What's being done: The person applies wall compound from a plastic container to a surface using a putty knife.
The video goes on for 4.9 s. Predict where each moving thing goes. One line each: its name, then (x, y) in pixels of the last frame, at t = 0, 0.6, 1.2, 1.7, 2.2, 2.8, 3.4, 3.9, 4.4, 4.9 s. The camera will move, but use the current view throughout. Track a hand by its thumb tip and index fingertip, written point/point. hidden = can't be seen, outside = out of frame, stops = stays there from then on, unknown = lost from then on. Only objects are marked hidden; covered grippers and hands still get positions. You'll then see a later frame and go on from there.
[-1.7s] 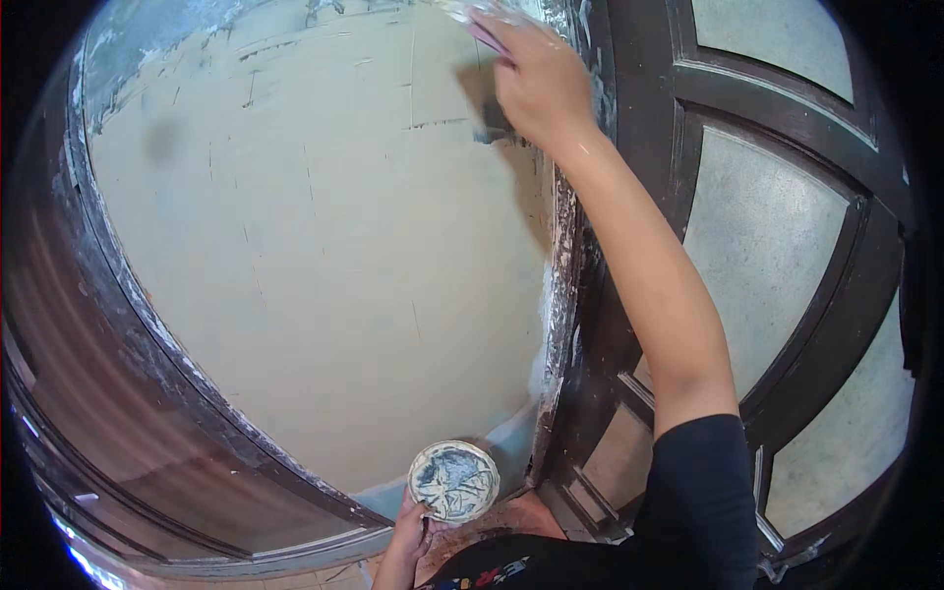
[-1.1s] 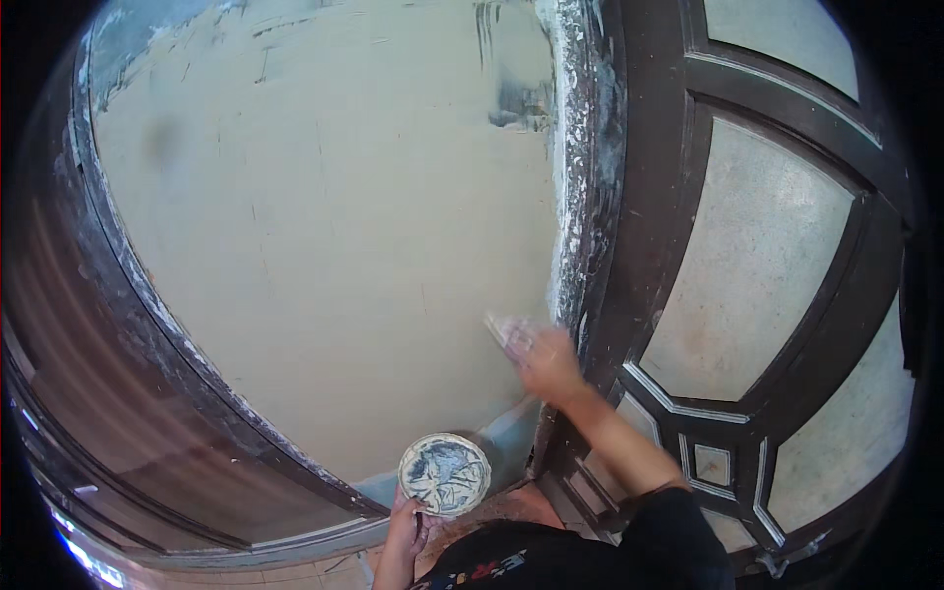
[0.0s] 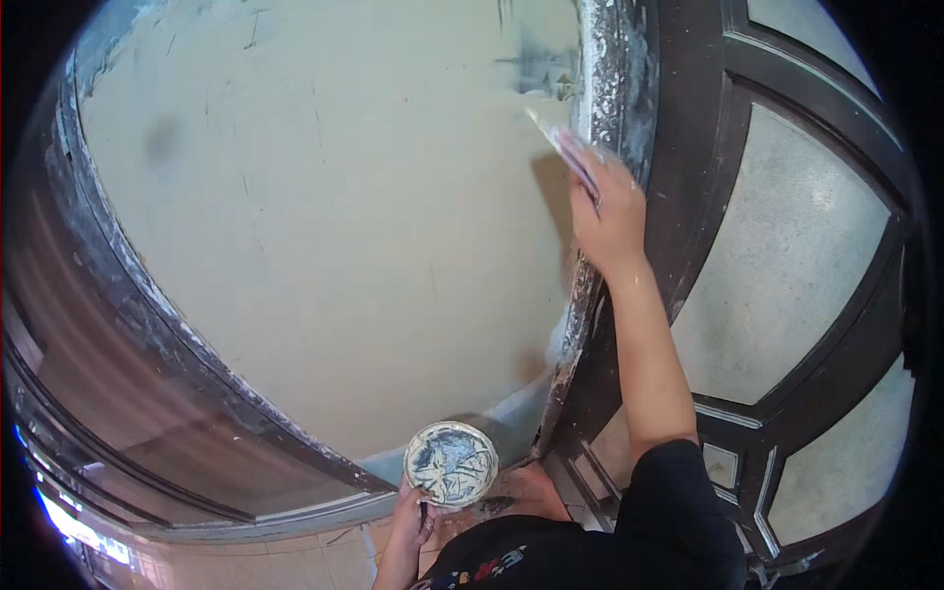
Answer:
round plastic container of wall compound: (450, 465) (404, 480) (399, 492) (404, 496) (412, 517) (406, 459) (442, 461) (467, 463) (460, 462) (432, 464)
pink plastic putty knife: (569, 150) (464, 419) (441, 380) (391, 233) (420, 449) (489, 428) (507, 442) (517, 437) (506, 442) (475, 440)
left hand: (424, 484)/(423, 461) (384, 508)/(378, 481) (378, 515)/(373, 488) (384, 518)/(378, 490) (396, 533)/(389, 513) (398, 507)/(379, 473) (449, 510)/(406, 478) (471, 509)/(438, 478) (461, 510)/(433, 481) (434, 512)/(405, 481)
right hand: (574, 197)/(562, 158) (472, 428)/(457, 415) (435, 406)/(418, 385) (384, 295)/(352, 257) (424, 461)/(410, 449) (497, 413)/(490, 403) (517, 426)/(506, 414) (524, 428)/(518, 415) (513, 442)/(506, 423) (486, 448)/(471, 426)

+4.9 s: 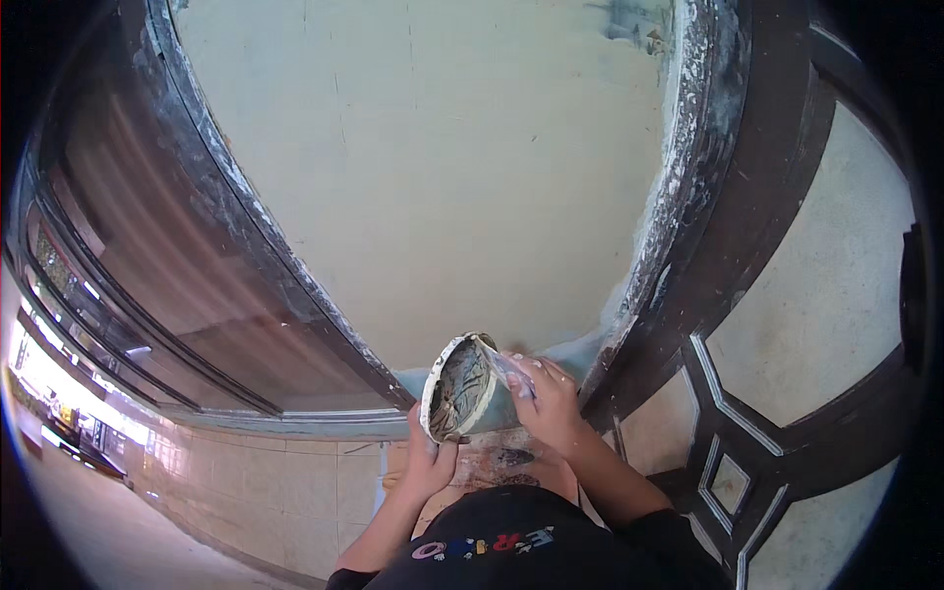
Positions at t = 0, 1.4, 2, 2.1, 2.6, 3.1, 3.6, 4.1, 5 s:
round plastic container of wall compound: (462, 388) (476, 423) (466, 408) (463, 409) (467, 401) (482, 402) (470, 401) (480, 404) (483, 411)
pink plastic putty knife: (509, 369) (505, 375) (646, 139) (670, 72) (671, 58) (716, 55) (640, 14) (636, 69) (638, 21)
left hand: (448, 437)/(430, 397) (437, 428)/(454, 392) (423, 427)/(437, 390) (423, 426)/(438, 388) (422, 411)/(441, 375) (436, 400)/(459, 372) (422, 403)/(440, 379) (438, 399)/(453, 387) (445, 409)/(460, 378)
right hand: (517, 381)/(508, 353) (510, 372)/(498, 365) (656, 146)/(661, 125) (674, 99)/(679, 69) (659, 88)/(668, 56) (729, 76)/(722, 54) (655, 57)/(640, 16) (641, 120)/(634, 81) (630, 53)/(620, 18)

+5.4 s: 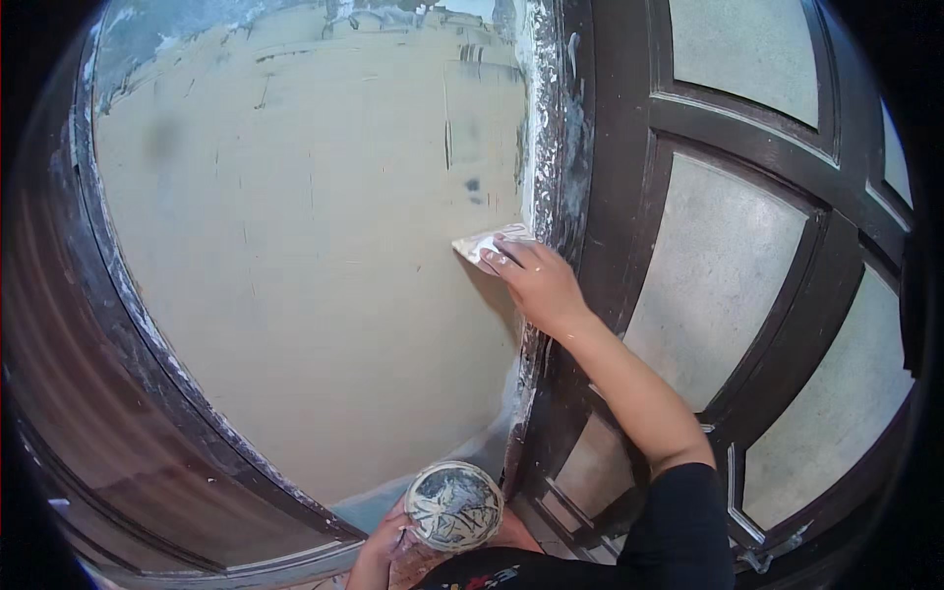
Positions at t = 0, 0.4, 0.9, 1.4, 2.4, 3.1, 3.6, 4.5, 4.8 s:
round plastic container of wall compound: (454, 506) (452, 515) (450, 509) (441, 514) (440, 514) (441, 517) (426, 515) (429, 512) (440, 517)
pink plastic putty knife: (494, 249) (476, 22) (494, 245) (460, 91) (496, 208) (468, 59) (483, 377) (482, 383) (494, 159)
left hand: (415, 524)/(420, 487) (413, 536)/(413, 500) (413, 530)/(417, 495) (405, 537)/(409, 505) (406, 533)/(415, 506) (404, 542)/(411, 515) (395, 538)/(396, 509) (404, 539)/(404, 512) (410, 541)/(408, 516)
right hand: (511, 269)/(491, 245) (506, 57)/(481, 31) (505, 267)/(487, 247) (467, 124)/(450, 92) (505, 237)/(485, 206) (485, 82)/(466, 54) (498, 385)/(480, 373) (504, 395)/(483, 382) (507, 207)/(482, 169)

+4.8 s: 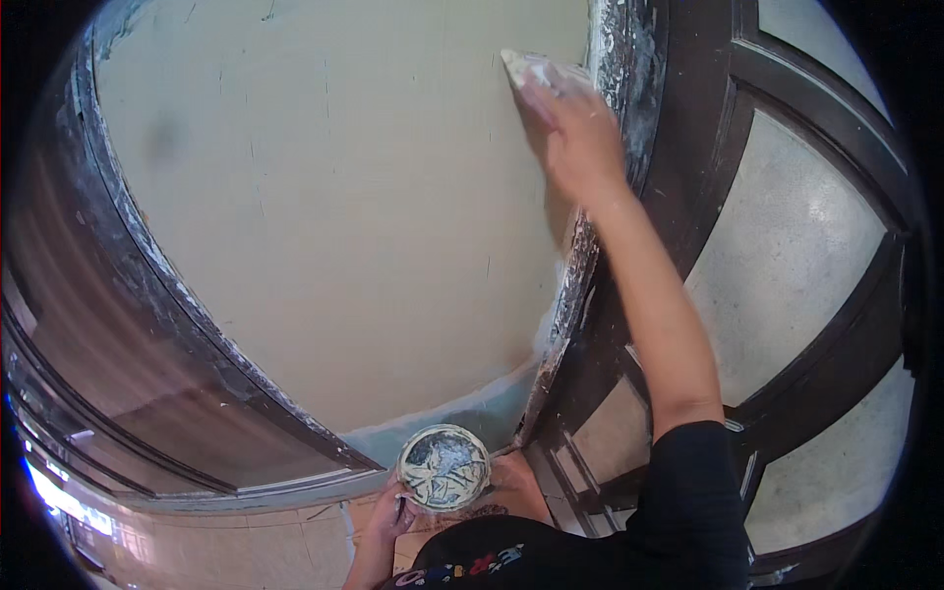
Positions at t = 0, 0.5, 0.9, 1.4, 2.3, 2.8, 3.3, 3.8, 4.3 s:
round plastic container of wall compound: (444, 468) (438, 474) (450, 455) (451, 454) (441, 454) (434, 433) (456, 441) (465, 450) (460, 467)
pink plastic putty knife: (544, 83) (509, 393) (508, 388) (488, 419) (530, 398) (512, 423) (510, 413) (495, 418) (482, 468)
left hand: (407, 487)/(412, 461) (410, 501)/(407, 476) (434, 488)/(417, 458) (436, 484)/(419, 455) (430, 493)/(419, 463) (438, 483)/(400, 447) (453, 491)/(429, 453) (450, 495)/(433, 449) (439, 497)/(427, 457)
right hand: (557, 139)/(529, 92) (508, 402)/(498, 384) (520, 395)/(508, 374) (502, 428)/(482, 410) (539, 403)/(527, 389) (521, 419)/(508, 402) (513, 413)/(505, 392) (505, 425)/(492, 405) (500, 464)/(476, 464)

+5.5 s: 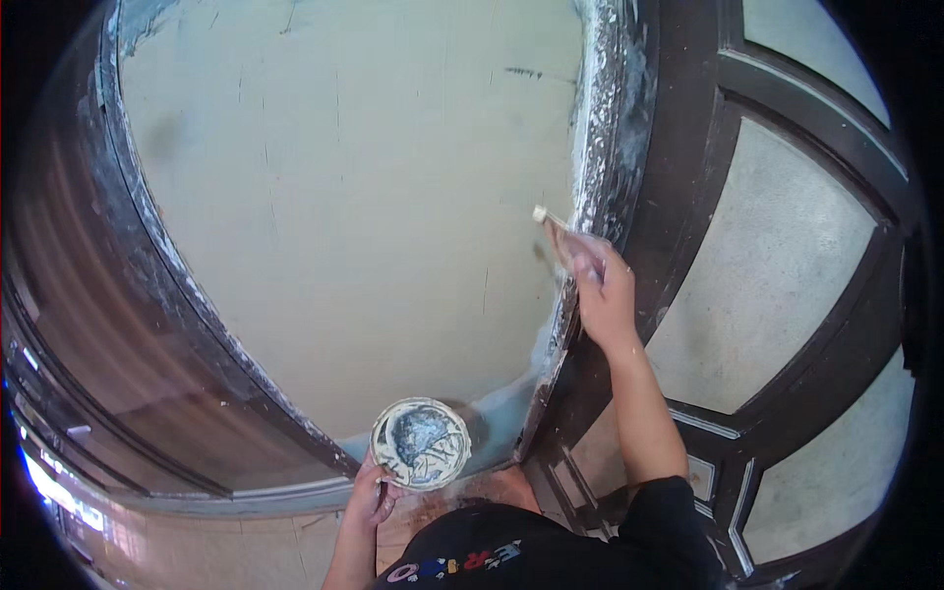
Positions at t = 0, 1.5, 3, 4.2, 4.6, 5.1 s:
round plastic container of wall compound: (420, 444) (397, 447) (433, 455) (431, 460) (440, 453) (440, 456)
pink plastic putty knife: (569, 248) (538, 97) (535, 67) (551, 244) (545, 51) (554, 249)
left hand: (389, 466)/(393, 438) (361, 466)/(369, 435) (402, 465)/(413, 441) (399, 475)/(404, 445) (406, 469)/(411, 441) (408, 472)/(415, 445)
right hand: (577, 260)/(575, 239) (559, 143)/(534, 103) (564, 114)/(553, 81) (566, 263)/(550, 237) (561, 97)/(542, 57) (562, 278)/(547, 248)

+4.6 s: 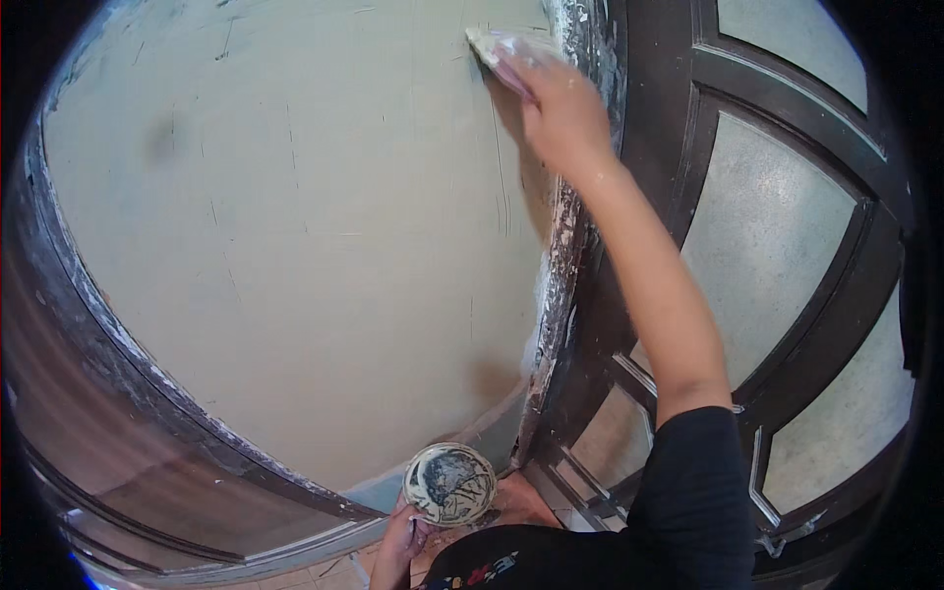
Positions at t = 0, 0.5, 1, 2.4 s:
round plastic container of wall compound: (450, 485) (451, 488) (442, 499) (437, 503)
pink plastic putty knife: (510, 59) (536, 267) (506, 265) (491, 285)
left hand: (420, 508)/(418, 479) (423, 511)/(422, 482) (417, 525)/(413, 495) (410, 532)/(405, 505)
right hand: (530, 107)/(508, 66) (548, 295)/(529, 268) (501, 297)/(487, 268) (491, 324)/(479, 295)

